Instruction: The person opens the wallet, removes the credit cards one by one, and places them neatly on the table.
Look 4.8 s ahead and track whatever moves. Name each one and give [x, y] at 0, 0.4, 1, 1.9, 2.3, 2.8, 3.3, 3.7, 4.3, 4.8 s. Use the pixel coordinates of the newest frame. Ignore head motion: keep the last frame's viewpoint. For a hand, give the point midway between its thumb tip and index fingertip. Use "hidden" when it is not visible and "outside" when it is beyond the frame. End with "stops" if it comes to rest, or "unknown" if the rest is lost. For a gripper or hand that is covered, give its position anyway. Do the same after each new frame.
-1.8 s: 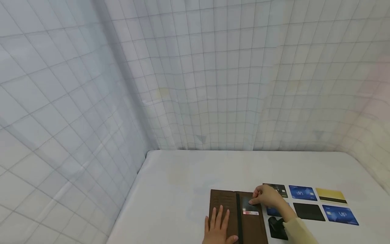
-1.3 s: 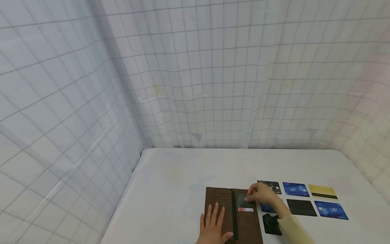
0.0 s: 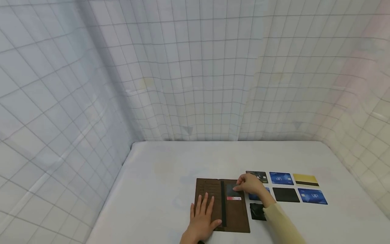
glossy black card: [233, 190] [233, 190] [234, 191] [234, 188] [233, 188] [235, 182] [239, 178] [246, 175] [276, 182] [291, 201]
right hand: [229, 187] [230, 188] [231, 189] [231, 185] [231, 182] [235, 176] [242, 176] [251, 177] [283, 187] [298, 205]

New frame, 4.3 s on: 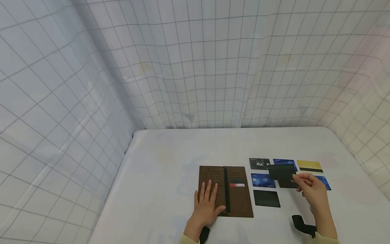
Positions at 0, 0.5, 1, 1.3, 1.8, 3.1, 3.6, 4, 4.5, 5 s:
glossy black card: [282, 172] [296, 191] [296, 199] [295, 200] [295, 201] [294, 201] [294, 202] [301, 202] stops
right hand: [287, 175] [302, 193] [300, 202] [301, 205] stops

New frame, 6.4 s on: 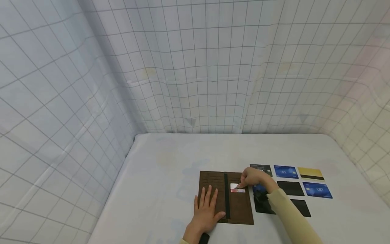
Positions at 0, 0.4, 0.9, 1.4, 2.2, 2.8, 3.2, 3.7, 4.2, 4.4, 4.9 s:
glossy black card: [236, 186] [237, 185] [237, 185] [237, 185] [238, 182] [237, 181] [237, 181] [238, 180] [238, 179] [240, 179] [244, 178]
right hand: [234, 185] [234, 184] [234, 185] [234, 185] [234, 179] [234, 177] [236, 176] [237, 175] [239, 172] [241, 173] [246, 175]

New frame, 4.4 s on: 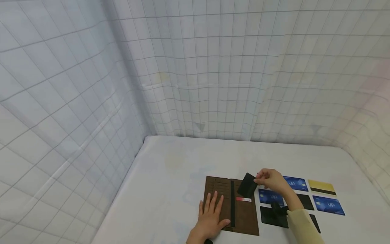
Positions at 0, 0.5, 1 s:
glossy black card: [247, 186] [251, 186] [264, 182]
right hand: [249, 180] [254, 182] [268, 182]

